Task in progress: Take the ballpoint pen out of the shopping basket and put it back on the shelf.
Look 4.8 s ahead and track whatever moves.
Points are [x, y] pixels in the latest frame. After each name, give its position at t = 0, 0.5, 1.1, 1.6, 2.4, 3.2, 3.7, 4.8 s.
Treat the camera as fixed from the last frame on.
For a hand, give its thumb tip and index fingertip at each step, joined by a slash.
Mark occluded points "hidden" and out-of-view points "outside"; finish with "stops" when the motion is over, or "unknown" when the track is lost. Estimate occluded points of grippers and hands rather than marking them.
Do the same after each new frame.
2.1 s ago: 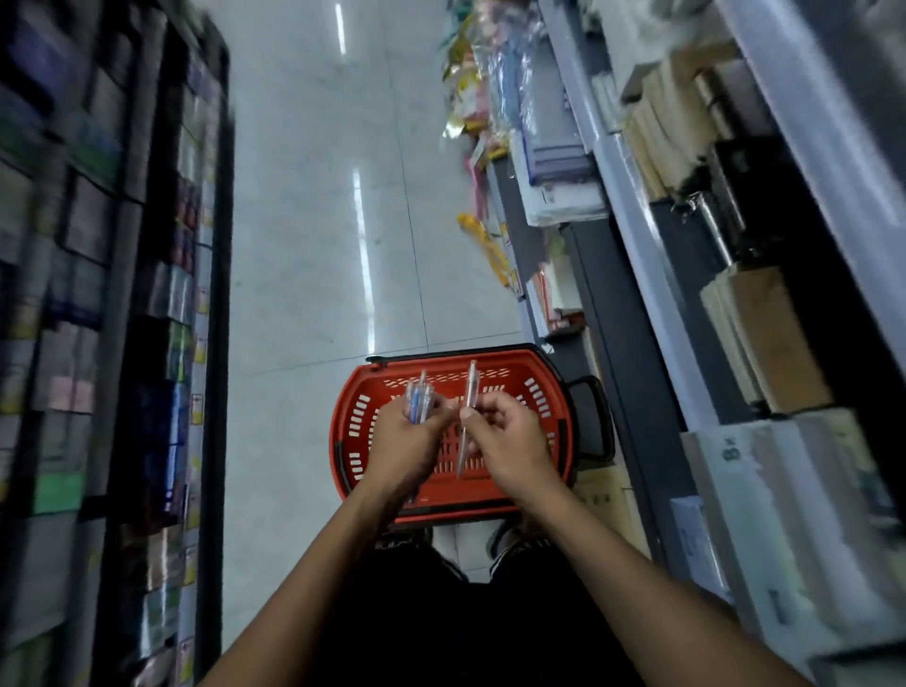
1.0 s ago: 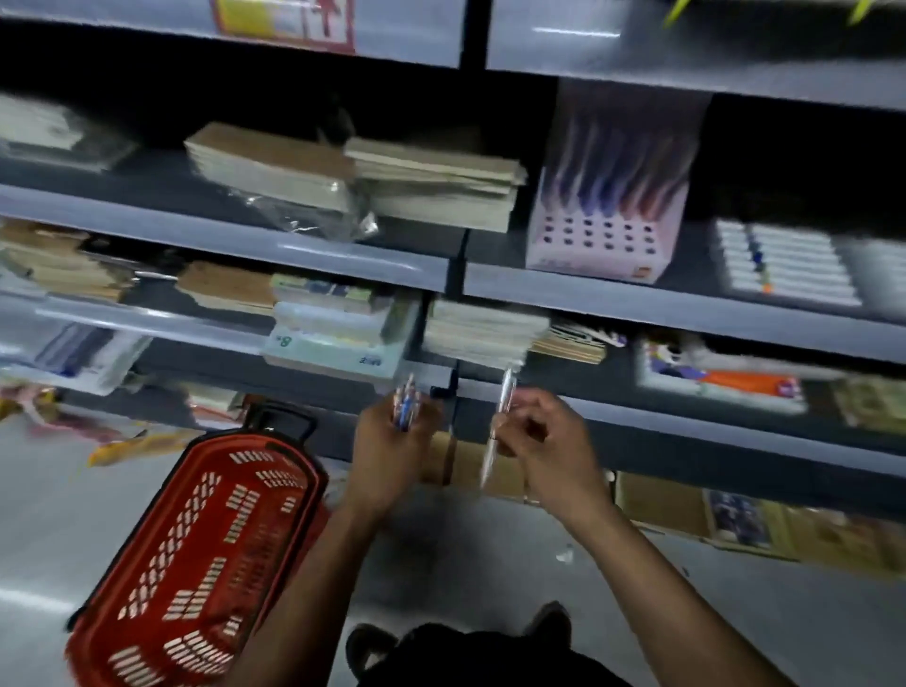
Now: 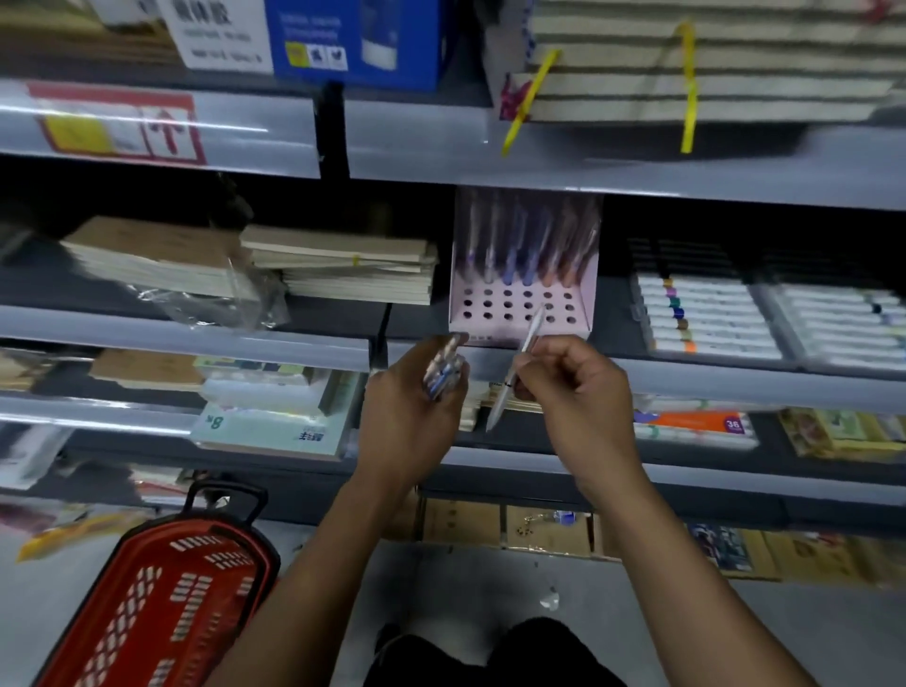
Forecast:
bunch of pens: [443, 368] [453, 354] [449, 354] [445, 350] [424, 366] [437, 334] [450, 336] [429, 346]
white ballpoint pen: [515, 368] [513, 277] [480, 260] [469, 255] stops
white ballpoint pen: hidden hidden hidden hidden [432, 378] [519, 260] [510, 250] [494, 251]
left hand: [458, 363]/[464, 338] [461, 357]/[463, 316] [458, 356]/[462, 318] [477, 342]/[460, 348] [413, 319]/[453, 383] [451, 315]/[460, 346] [463, 322]/[473, 337] [435, 344]/[455, 356]
right hand: [519, 360]/[521, 355] [518, 267]/[524, 264] [486, 243]/[492, 247] [471, 250]/[475, 247] [433, 362]/[438, 357] [519, 254]/[529, 242] [511, 248]/[516, 248] [493, 319]/[485, 312]

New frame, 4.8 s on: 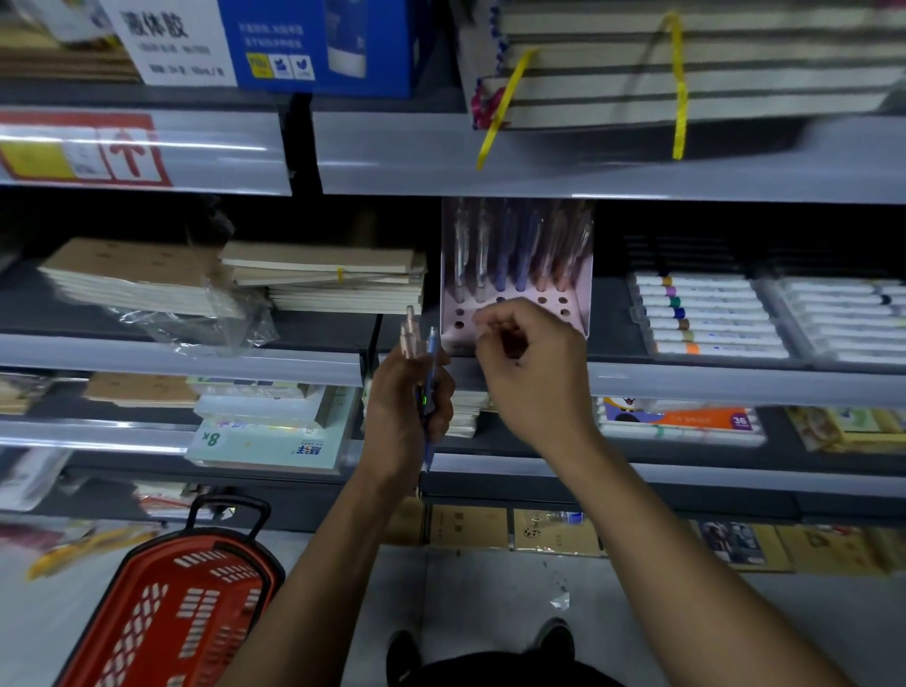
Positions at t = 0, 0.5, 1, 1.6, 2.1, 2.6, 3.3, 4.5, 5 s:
bunch of pens: [419, 361] [422, 352] [422, 347] [441, 335] [451, 340] [452, 342] [429, 341] [447, 337] [457, 340]
blue ballpoint pen: [430, 397] [448, 398] [499, 354] [529, 277] [520, 261] [504, 263] stops
blue ballpoint pen: hidden hidden hidden hidden hidden hidden [459, 383] [534, 302] [561, 266]
left hand: [425, 359]/[447, 370] [446, 353]/[459, 370] [438, 353]/[445, 367] [461, 345]/[459, 359] [463, 351]/[468, 349] [462, 355]/[467, 346] [453, 353]/[472, 374] [449, 355]/[468, 355] [455, 359]/[463, 316]
right hand: [485, 330]/[476, 323] [453, 362]/[454, 355] [513, 314]/[505, 304] [522, 244]/[538, 247] [538, 242]/[529, 242] [506, 249]/[502, 258] [462, 352]/[459, 350] [550, 285]/[547, 278] [574, 247]/[567, 258]

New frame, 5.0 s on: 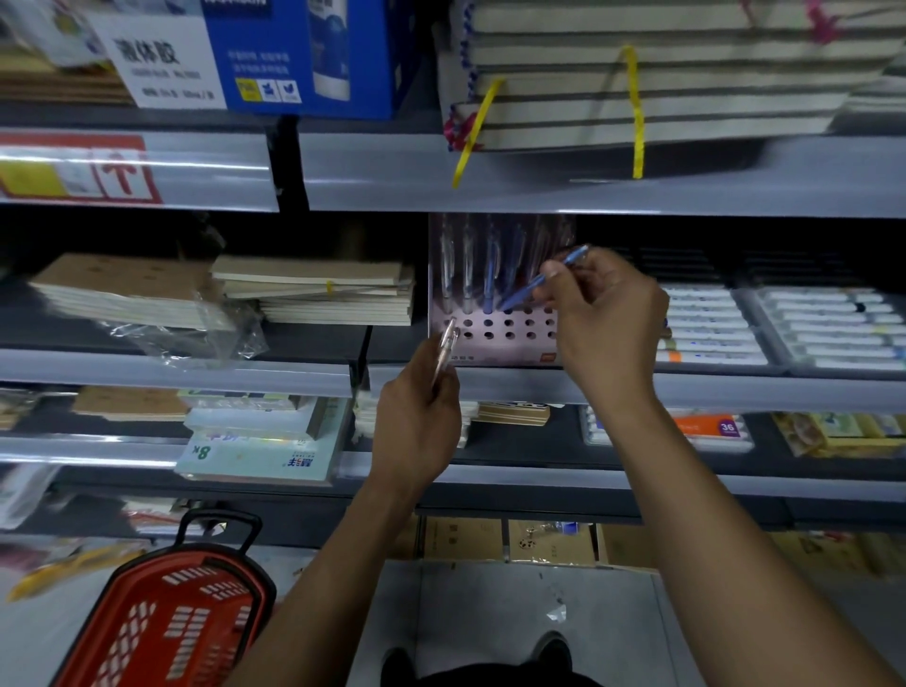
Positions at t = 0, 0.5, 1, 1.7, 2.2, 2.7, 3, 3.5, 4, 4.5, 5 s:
bunch of pens: [444, 350] [441, 353] [437, 350] [457, 365] hidden hidden hidden hidden hidden hidden hidden
blue ballpoint pen: [544, 278] [524, 272] [516, 273] stops
pink ballpoint pen: hidden hidden hidden [474, 360] [526, 341] [575, 273] [544, 275] stops
pink ballpoint pen: hidden hidden hidden hidden [468, 361] [467, 362] [467, 364] [467, 361] [479, 365] [514, 359] [607, 270]
left hand: [443, 369]/[450, 326] [438, 369]/[448, 332] [442, 363]/[439, 352] [468, 378]/[470, 370] [480, 354]/[500, 343] [465, 360]/[486, 329] [465, 362]/[489, 331] [465, 361]/[484, 341] [503, 391]/[472, 370] [499, 405]/[508, 349] [492, 395]/[500, 337]
right hand: [555, 259]/[549, 269] [525, 249]/[534, 285] [506, 266]/[509, 282] [473, 360]/[478, 356] [535, 325]/[521, 320] [590, 265]/[597, 253] [549, 255]/[552, 264] [541, 270]/[539, 270] [483, 368]/[484, 358] [524, 347]/[520, 336] [639, 261]/[633, 248]

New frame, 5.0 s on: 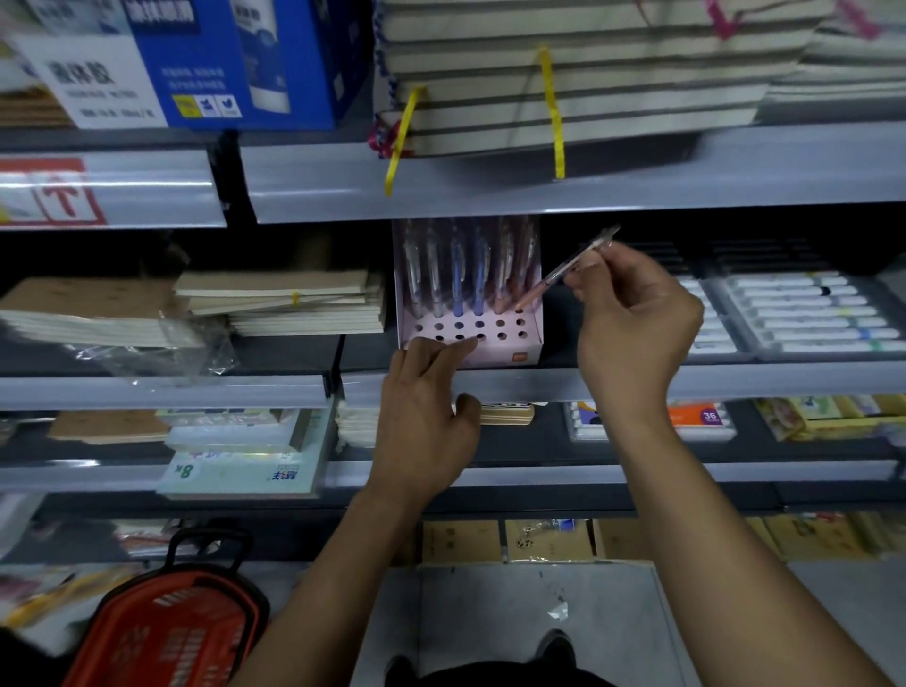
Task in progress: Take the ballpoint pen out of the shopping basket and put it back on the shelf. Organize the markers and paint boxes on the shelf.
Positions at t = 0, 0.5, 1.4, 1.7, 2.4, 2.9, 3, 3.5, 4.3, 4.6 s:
pink ballpoint pen: [566, 268] [534, 271] [520, 272] [520, 272] hidden hidden hidden hidden hidden hidden
left hand: [463, 398]/[470, 340] [463, 398]/[470, 341] [437, 399]/[443, 349] [455, 402]/[450, 334] [742, 493]/[705, 416] outside outside outside outside outside
right hand: [597, 257]/[592, 245] [552, 252]/[547, 279] [508, 365]/[539, 314] [518, 391]/[561, 334] [823, 494]/[843, 431] outside outside outside outside outside

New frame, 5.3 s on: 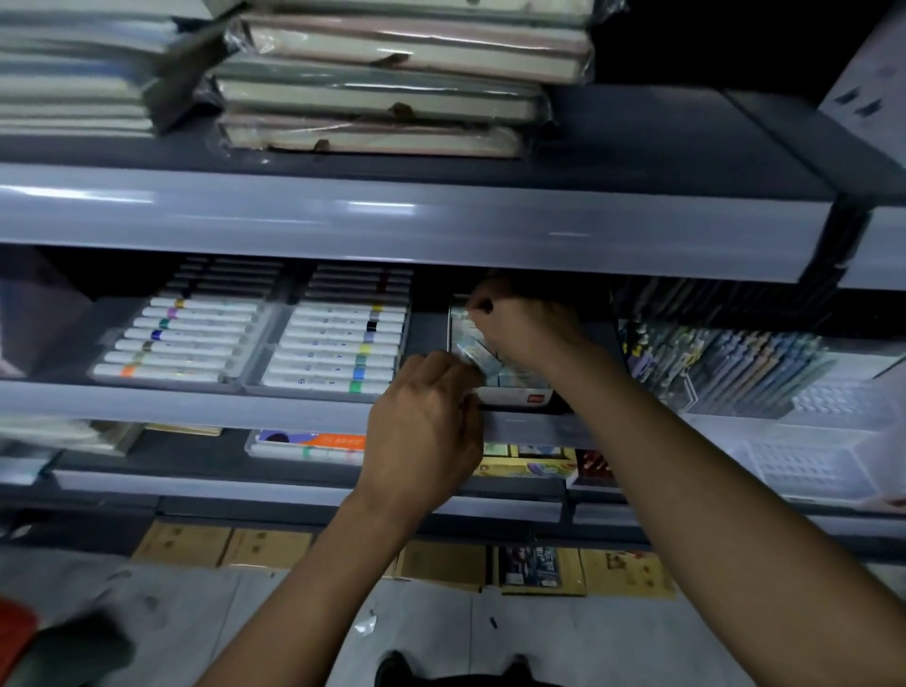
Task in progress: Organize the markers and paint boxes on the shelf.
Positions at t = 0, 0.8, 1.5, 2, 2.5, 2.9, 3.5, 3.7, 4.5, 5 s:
small open box of erasers: [498, 354] [498, 352] [499, 352] [499, 352] [493, 350] [490, 351] [491, 348] [471, 341] [466, 340] [464, 345]
pastel wrapped eraser: [477, 356] [477, 356] [477, 356] [477, 356] [480, 347] [470, 323] [463, 318] hidden hidden hidden
pastel wrapped eraser: [488, 314] [514, 320] [510, 318] [510, 316] [510, 317] [509, 318] [509, 319] hidden hidden hidden
left hand: [465, 400]/[480, 380] [465, 403]/[479, 378] [465, 403]/[477, 382] [463, 406]/[477, 381] [456, 397]/[475, 385] [454, 397]/[474, 385] [439, 394]/[465, 375] [428, 390]/[447, 368] [420, 385]/[439, 367] [304, 378]/[307, 339]
right hand: [477, 307]/[478, 313] [518, 314]/[514, 312] [525, 323]/[508, 310] [527, 308]/[510, 298] [477, 345]/[472, 333] [478, 314]/[476, 321] [511, 391]/[509, 376] [493, 382]/[492, 369] [494, 390]/[488, 373] [402, 379]/[418, 344]

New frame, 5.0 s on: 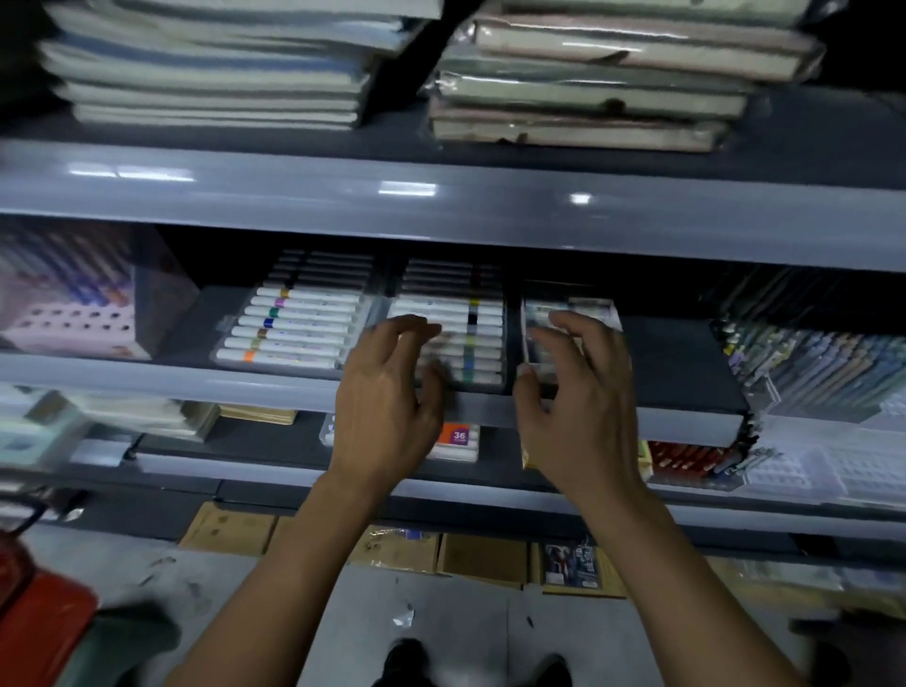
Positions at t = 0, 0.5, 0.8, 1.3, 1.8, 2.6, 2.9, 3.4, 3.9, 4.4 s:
clear marker case with bear label: [375, 320] [375, 320] [374, 315] [364, 310] [415, 314] [439, 319] [441, 319] [422, 324] [412, 358] [395, 403]
left hand: [427, 366]/[431, 328] [296, 340]/[287, 302] [255, 331]/[211, 330] [230, 294]/[196, 277] [377, 316]/[360, 290] [440, 370]/[426, 351] [390, 333]/[364, 337] [380, 340]/[358, 323] [331, 376]/[323, 343] [302, 341]/[312, 340]
right hand: [529, 369]/[542, 335] [376, 333]/[423, 296] [376, 336]/[418, 296] [371, 340]/[416, 301] [455, 363]/[468, 342] [481, 395]/[512, 377] [471, 373]/[495, 382] [457, 365]/[473, 377] [491, 373]/[517, 365] [477, 381]/[500, 346]

